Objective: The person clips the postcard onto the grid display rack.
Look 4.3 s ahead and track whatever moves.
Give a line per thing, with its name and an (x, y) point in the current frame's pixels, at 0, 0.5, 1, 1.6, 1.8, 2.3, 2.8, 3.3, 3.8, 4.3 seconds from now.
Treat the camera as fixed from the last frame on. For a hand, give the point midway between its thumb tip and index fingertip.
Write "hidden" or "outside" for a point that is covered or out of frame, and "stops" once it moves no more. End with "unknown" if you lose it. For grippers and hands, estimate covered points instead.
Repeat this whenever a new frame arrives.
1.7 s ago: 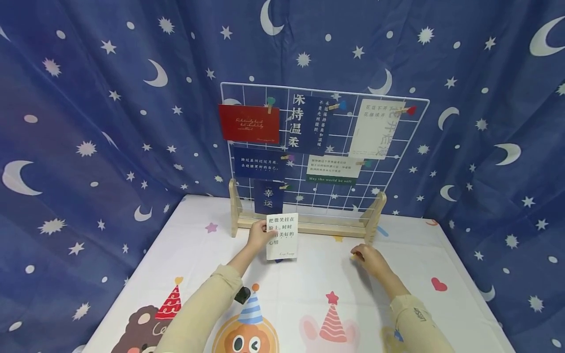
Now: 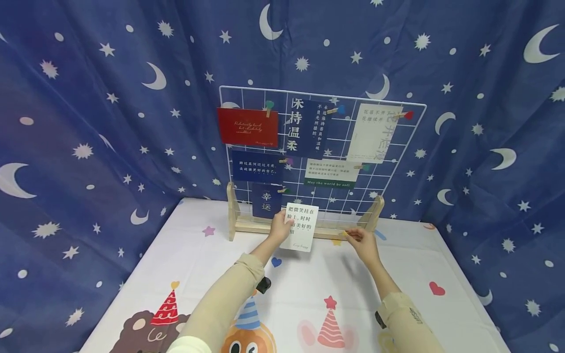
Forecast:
white postcard with black Chinese text: (300, 227) (304, 224) (307, 220) (313, 215) (312, 215) (312, 211) (314, 211) stops
small wooden clip with yellow decoration: (345, 232) (343, 227) (343, 217) (340, 202) (341, 201) (341, 198) (338, 196) stops
left hand: (294, 216) (296, 213) (298, 208) (302, 205) (302, 204) (301, 202) (303, 202) stops
right hand: (345, 234) (341, 225) (340, 215) (344, 202) (345, 200) (343, 198) (339, 194) stops

